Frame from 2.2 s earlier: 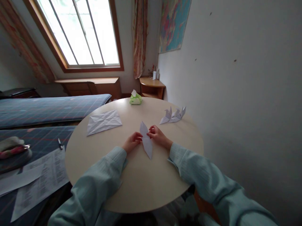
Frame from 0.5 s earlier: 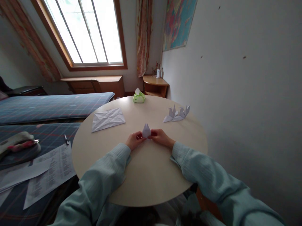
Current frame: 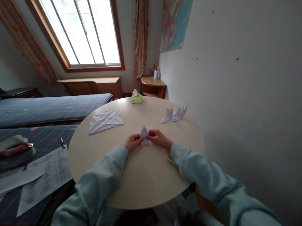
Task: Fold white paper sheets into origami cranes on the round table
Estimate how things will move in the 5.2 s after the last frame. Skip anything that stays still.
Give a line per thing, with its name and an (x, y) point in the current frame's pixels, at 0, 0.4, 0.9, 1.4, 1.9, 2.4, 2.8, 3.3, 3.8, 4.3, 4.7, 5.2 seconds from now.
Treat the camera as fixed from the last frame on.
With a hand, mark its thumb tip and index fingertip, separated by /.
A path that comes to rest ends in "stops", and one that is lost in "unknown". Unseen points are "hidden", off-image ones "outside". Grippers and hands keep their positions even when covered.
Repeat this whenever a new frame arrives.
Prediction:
left hand: (145, 138)/(143, 141) (144, 136)/(141, 140) (143, 137)/(141, 138) (142, 139)/(142, 138) (143, 140)/(143, 139) (140, 132)/(139, 131) (141, 135)/(140, 127) (140, 135)/(138, 132) (140, 134)/(138, 135) (141, 134)/(139, 135) (141, 134)/(138, 134) (141, 134)/(141, 134)
right hand: (145, 137)/(149, 138) (146, 137)/(148, 139) (147, 132)/(148, 131) (147, 137)/(148, 138) (145, 137)/(146, 131) (145, 141)/(144, 139) (145, 143)/(144, 140) (145, 143)/(144, 140) (145, 140)/(145, 139) stops

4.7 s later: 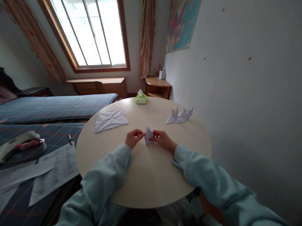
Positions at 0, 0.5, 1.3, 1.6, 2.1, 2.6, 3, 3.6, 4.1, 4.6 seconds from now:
white origami crane: (149, 136) (149, 136) (150, 131) (147, 128) (146, 128) (147, 126) (146, 124) (147, 125) (149, 130) (148, 132)
left hand: (146, 134)/(143, 135) (146, 134)/(146, 134) (149, 138)/(148, 136) (148, 136)/(145, 136) (147, 136)/(145, 136) (147, 132)/(145, 133) (146, 131)/(145, 132) (146, 131)/(144, 132) (146, 128)/(145, 125) (145, 128)/(144, 129)
right hand: (149, 139)/(152, 139) (149, 139)/(152, 140) (150, 137)/(150, 136) (150, 136)/(151, 136) (149, 136)/(150, 137) (149, 131)/(151, 135) (148, 129)/(150, 132) (152, 125)/(152, 125) (151, 126)/(151, 127) (151, 127)/(151, 128)

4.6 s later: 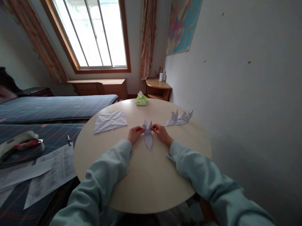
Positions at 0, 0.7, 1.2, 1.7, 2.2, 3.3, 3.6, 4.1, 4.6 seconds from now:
white origami crane: (148, 134) (148, 134) (148, 133) (148, 133) (147, 133) (147, 130) (156, 122) (172, 121) (174, 118)
right hand: (151, 128)/(150, 130) (152, 129)/(150, 129) (152, 131)/(151, 131) (153, 130)/(151, 130) (153, 130)/(151, 130) (150, 131)/(150, 132) (162, 120)/(162, 122) (176, 120)/(176, 121) (159, 128)/(163, 133)

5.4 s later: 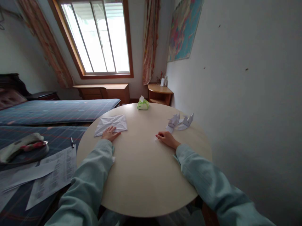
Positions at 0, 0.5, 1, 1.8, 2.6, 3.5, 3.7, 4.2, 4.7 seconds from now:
creased white paper sheet: (111, 125) (111, 125) (138, 125) (149, 143) (147, 150) (147, 147) (147, 145) (144, 135) (145, 137)
left hand: (121, 132)/(116, 127) (112, 127)/(112, 128) (137, 136)/(139, 137) (142, 141)/(141, 133) (136, 139)/(137, 135) (140, 141)/(136, 133) (139, 142)/(135, 130) (135, 135)/(133, 134) (135, 136)/(135, 135)
right hand: (157, 135)/(159, 139) (160, 132)/(162, 136) (163, 128)/(161, 131) (153, 141)/(149, 134) (159, 132)/(161, 136) (157, 141)/(159, 135) (158, 137)/(159, 137) (160, 128)/(165, 123) (157, 136)/(156, 133)

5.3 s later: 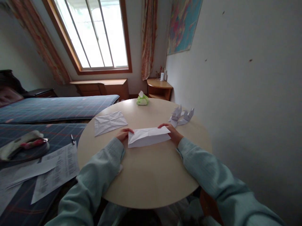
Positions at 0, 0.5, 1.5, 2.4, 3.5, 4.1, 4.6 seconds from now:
creased white paper sheet: (149, 136) (147, 137) (149, 159) (147, 162) (148, 140) stops
left hand: (133, 133)/(134, 132) (135, 131)/(135, 127) (144, 139)/(143, 128) (144, 140)/(144, 129) (138, 137)/(136, 135) (136, 135)/(135, 130) (135, 133)/(135, 131)
right hand: (162, 129)/(158, 128) (161, 131)/(155, 132) (151, 136)/(152, 137) (149, 140)/(151, 137) (159, 128)/(158, 129) stops

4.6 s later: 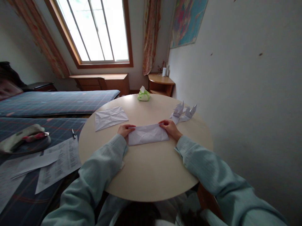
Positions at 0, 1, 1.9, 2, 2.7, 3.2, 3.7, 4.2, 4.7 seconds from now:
creased white paper sheet: (148, 134) (147, 135) (148, 135) (148, 134) (150, 142) (149, 141) (150, 141) (150, 141) (150, 131)
left hand: (136, 129)/(135, 127) (138, 131)/(145, 132) (139, 138)/(139, 130) (139, 138)/(139, 130) (143, 139)/(147, 140) (138, 159)/(147, 139) (140, 155)/(145, 138) (141, 152)/(148, 141) (145, 132)/(143, 134)
right hand: (159, 125)/(159, 124) (156, 131)/(151, 130) (155, 136)/(155, 128) (157, 136)/(157, 128) (156, 138)/(153, 138) (157, 139)/(152, 138) (156, 139)/(152, 137) (159, 133)/(153, 137) (157, 127)/(156, 131)

